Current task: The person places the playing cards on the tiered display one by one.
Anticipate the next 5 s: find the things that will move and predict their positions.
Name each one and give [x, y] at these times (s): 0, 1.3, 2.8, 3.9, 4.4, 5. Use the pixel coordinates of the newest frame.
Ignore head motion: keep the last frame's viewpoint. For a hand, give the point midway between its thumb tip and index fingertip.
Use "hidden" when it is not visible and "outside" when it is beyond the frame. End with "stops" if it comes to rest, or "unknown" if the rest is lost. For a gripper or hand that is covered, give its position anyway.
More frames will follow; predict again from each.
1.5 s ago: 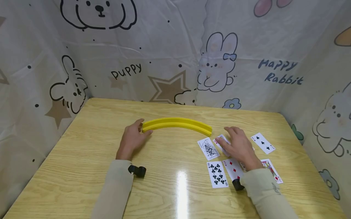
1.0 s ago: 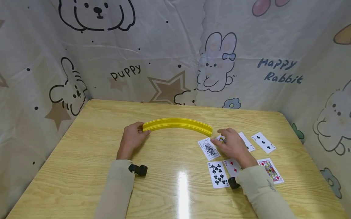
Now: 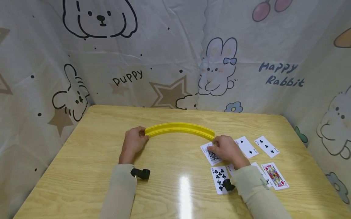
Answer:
black-and-white joker card: [211, 153] [211, 153] [212, 148] [206, 141] [201, 137] [196, 133]
right hand: [209, 146] [208, 148] [210, 140] [207, 134] [203, 131] [198, 128]

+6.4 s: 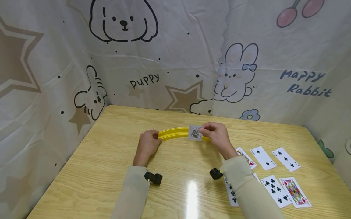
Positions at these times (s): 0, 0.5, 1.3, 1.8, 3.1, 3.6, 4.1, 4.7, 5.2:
black-and-white joker card: [195, 133] [191, 130] [181, 127] [172, 125] [167, 127] stops
right hand: [199, 129] [195, 127] [185, 124] [176, 121] [172, 122] [178, 124] [193, 129] [208, 133] [218, 139]

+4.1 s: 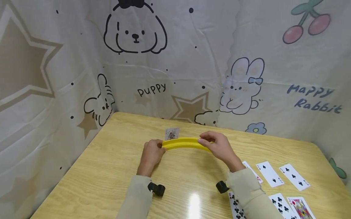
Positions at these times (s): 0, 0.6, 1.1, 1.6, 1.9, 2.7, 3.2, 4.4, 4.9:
right hand: [197, 138] [213, 143] [222, 150] [229, 161] [232, 167] [238, 184] [236, 193] stops

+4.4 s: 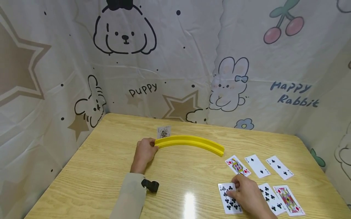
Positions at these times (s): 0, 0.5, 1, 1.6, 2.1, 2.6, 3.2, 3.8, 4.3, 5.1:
ten of clubs card: [230, 198] [230, 198] [228, 193] [221, 179] [218, 171] [212, 164] [206, 157] [200, 153] [196, 150] [187, 145]
right hand: [227, 185] [227, 183] [227, 178] [225, 169] [222, 163] [216, 158] [209, 152] [203, 149] [198, 147] [190, 141]

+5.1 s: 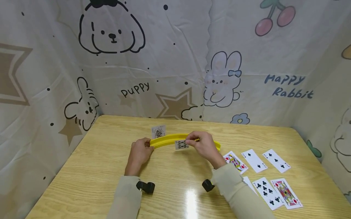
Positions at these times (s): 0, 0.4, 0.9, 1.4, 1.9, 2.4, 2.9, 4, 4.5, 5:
ten of clubs card: [182, 145] [176, 142] [168, 140] [163, 139] [160, 139] stops
right hand: [185, 140] [179, 138] [172, 135] [167, 134] [164, 134] [164, 135] [163, 134] [187, 139] [196, 143] [207, 143]

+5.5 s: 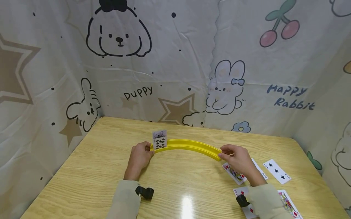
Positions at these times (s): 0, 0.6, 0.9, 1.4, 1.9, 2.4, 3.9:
right hand: [218, 150] [227, 155] [229, 158] [228, 161] [229, 161] [231, 162] [233, 155]

